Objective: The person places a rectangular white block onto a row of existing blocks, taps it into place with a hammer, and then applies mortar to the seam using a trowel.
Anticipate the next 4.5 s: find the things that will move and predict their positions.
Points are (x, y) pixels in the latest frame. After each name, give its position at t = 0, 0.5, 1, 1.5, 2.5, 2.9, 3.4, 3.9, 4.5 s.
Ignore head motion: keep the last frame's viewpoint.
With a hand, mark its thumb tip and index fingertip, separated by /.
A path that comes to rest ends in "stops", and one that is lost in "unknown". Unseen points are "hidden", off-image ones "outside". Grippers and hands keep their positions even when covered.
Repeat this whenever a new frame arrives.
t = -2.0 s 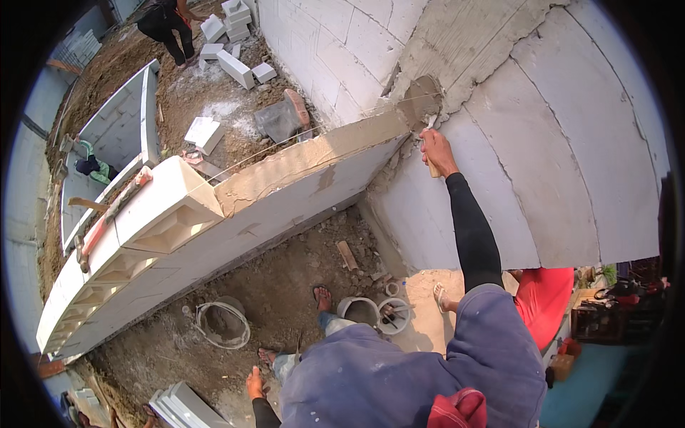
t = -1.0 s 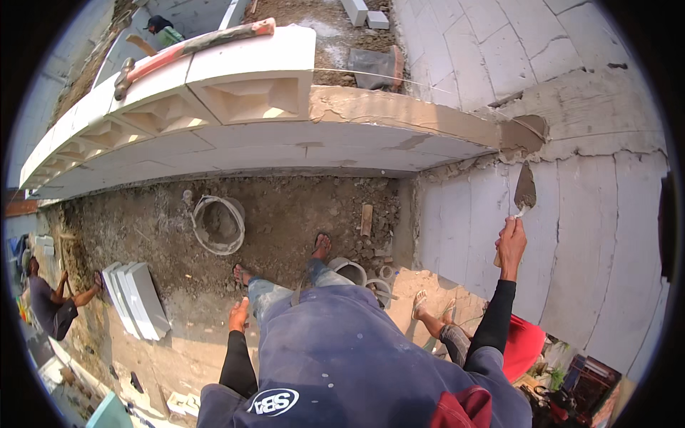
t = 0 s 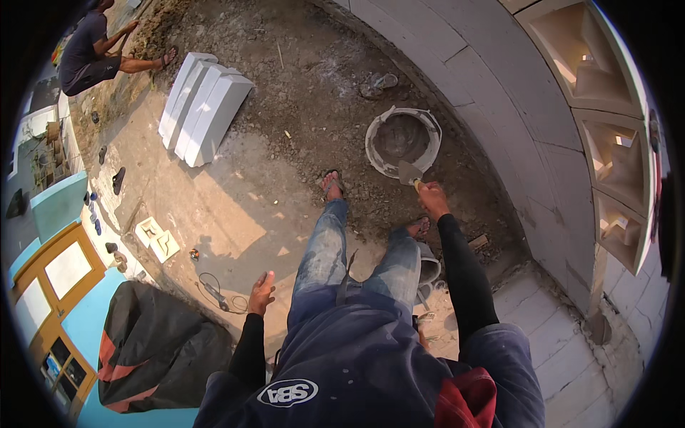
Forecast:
steel trowel with wooden handle: (413, 178) (407, 162) stops
rectangular white block: (200, 110) (200, 110) (200, 110) (200, 110) (200, 110) (208, 110) (184, 105) (197, 114) (220, 142)
left hand: (271, 277)/(266, 275) (265, 302)/(257, 305) (258, 288)/(252, 290) (209, 255)/(218, 264) (180, 161)/(189, 169) (182, 155)/(192, 154) (154, 172)/(163, 172) (167, 183)/(175, 180) (168, 178)/(177, 180)
right hand: (421, 185)/(421, 190) (409, 169)/(416, 171) (420, 161)/(437, 159) (372, 190)/(401, 182) (222, 67)/(242, 57) (218, 79)/(241, 65) (194, 72)/(218, 60) (194, 91)/(212, 73) (189, 112)/(182, 83)

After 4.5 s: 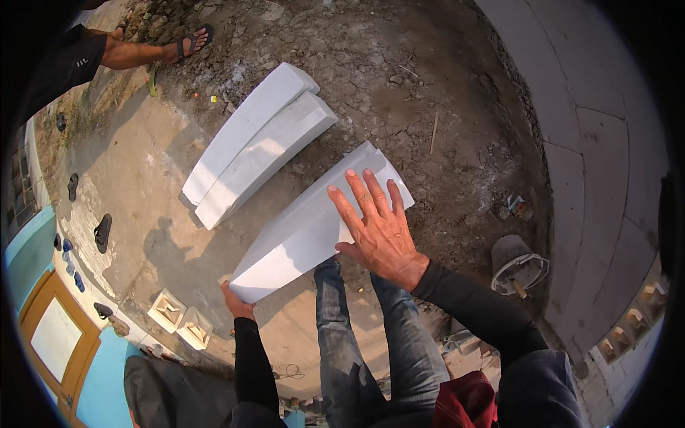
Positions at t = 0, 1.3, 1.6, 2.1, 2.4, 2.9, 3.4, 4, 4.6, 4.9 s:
rectangular white block: (310, 230) (419, 384) (471, 423) outside outside (614, 391) (614, 377) (612, 375) (602, 372) (599, 369)
left hand: (225, 280)/(234, 276) (343, 393)/(389, 374) (447, 423)/(498, 405) outside/(569, 423) (588, 427)/(605, 410) unknown
right hand: (344, 248)/(338, 187) (403, 383)/(432, 368) (446, 425)/(476, 411) outside outside/(580, 420) unknown

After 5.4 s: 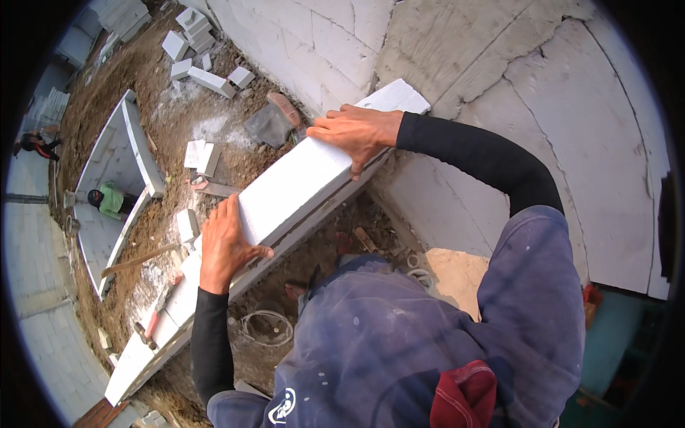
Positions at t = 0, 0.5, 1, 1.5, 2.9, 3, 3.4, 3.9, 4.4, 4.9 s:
rectangular white block: (319, 169) (325, 168) (314, 178) (304, 171) (329, 167) (325, 170) (312, 183) (317, 182) (300, 175) (303, 186)
hammer with red handle: (158, 311) (158, 311) (158, 311) (155, 324) (422, 127) (424, 130) (385, 222) (350, 276) (349, 200) (386, 142)
left hand: (268, 258)/(235, 197) (275, 256)/(243, 195) (283, 245)/(254, 197) (246, 237)/(221, 209) (257, 248)/(231, 202) (255, 248)/(231, 204) (266, 244)/(239, 205) (249, 255)/(246, 202) (226, 249)/(234, 223) (223, 256)/(230, 229)
right hand: (359, 172)/(319, 136) (367, 176)/(326, 138) (368, 183)/(317, 129) (172, 316)/(165, 295) (429, 162)/(427, 172) (433, 158)/(432, 165) (391, 266)/(393, 253) (360, 308)/(354, 302) (371, 266)/(373, 260) (388, 188)/(393, 196)

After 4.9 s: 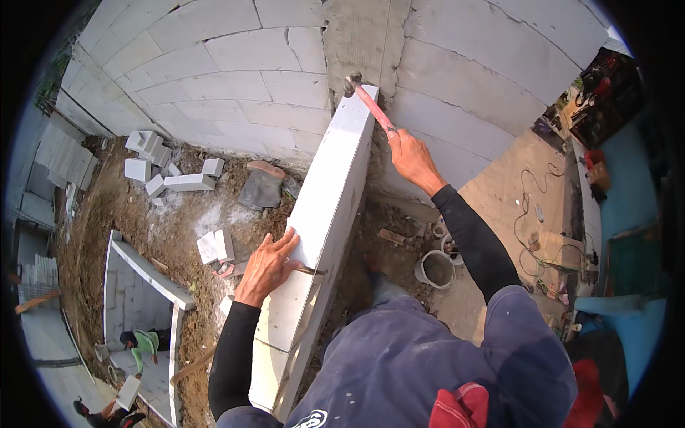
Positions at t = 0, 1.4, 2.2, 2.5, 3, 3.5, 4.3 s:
hammer with red handle: (372, 107) (390, 147) (304, 149) (374, 100) (381, 110) (384, 102) (378, 101)
left hand: (299, 264)/(295, 236) (303, 265)/(299, 233) (306, 264)/(303, 233) (339, 208)/(317, 174) (351, 172)/(338, 138) stops
right hand: (391, 134)/(397, 144) (385, 154)/(382, 157) (345, 142)/(349, 138) (401, 127)/(405, 129) (402, 144)/(405, 145) (400, 123)/(407, 133) (401, 124)/(411, 136)

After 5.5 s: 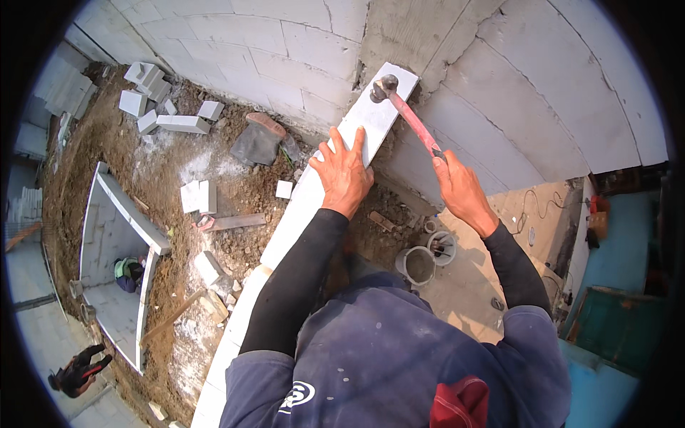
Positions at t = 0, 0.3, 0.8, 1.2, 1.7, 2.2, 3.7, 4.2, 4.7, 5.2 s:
hammer with red handle: (411, 119) (412, 134) (461, 146) (428, 170) (372, 211) (344, 101) (328, 98) (350, 88) (482, 188) (455, 330)
left hand: (365, 171)/(363, 131) (361, 172)/(359, 129) (357, 175)/(334, 129) (275, 267)/(257, 246) (284, 267)/(270, 254) (324, 256)/(291, 221) (345, 239)/(317, 190) (343, 238)/(313, 186) (237, 287)/(201, 259) (375, 355)/(371, 346)
right hand: (437, 161)/(444, 172) (435, 162)/(444, 175) (465, 185)/(466, 186) (449, 198)/(448, 192) (403, 213)/(399, 201) (375, 96)/(369, 88) (335, 85)/(335, 86) (357, 72)/(368, 66) (493, 217)/(482, 211) (454, 330)/(456, 332)

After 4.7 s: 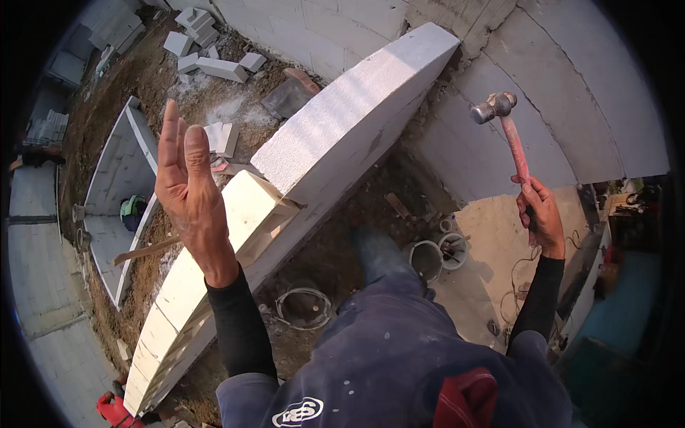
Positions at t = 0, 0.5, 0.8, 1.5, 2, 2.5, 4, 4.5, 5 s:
steel trowel with wooden handle: hidden (314, 307) (314, 307) (314, 307) (314, 307) (314, 307) (330, 306) (327, 305) (345, 308)
hammer with red handle: (514, 144) (449, 331) (450, 341) (451, 361) (429, 341) (402, 317) (314, 289) stops
left hand: (202, 133)/(182, 108) (354, 339)/(353, 329) (357, 364)/(360, 362) (381, 383)/(364, 375) (371, 384)/(365, 382) (373, 386)/(360, 386) (384, 372)/(361, 374) (319, 337)/(323, 333) (313, 328)/(319, 323)
right hand: (522, 183)/(510, 179) (447, 336)/(448, 339) (452, 352)/(452, 353) (450, 370)/(448, 376) (448, 370)/(452, 374) (405, 329)/(410, 327) (335, 306)/(341, 299) (342, 318)/(347, 313) (357, 319)/(358, 311)

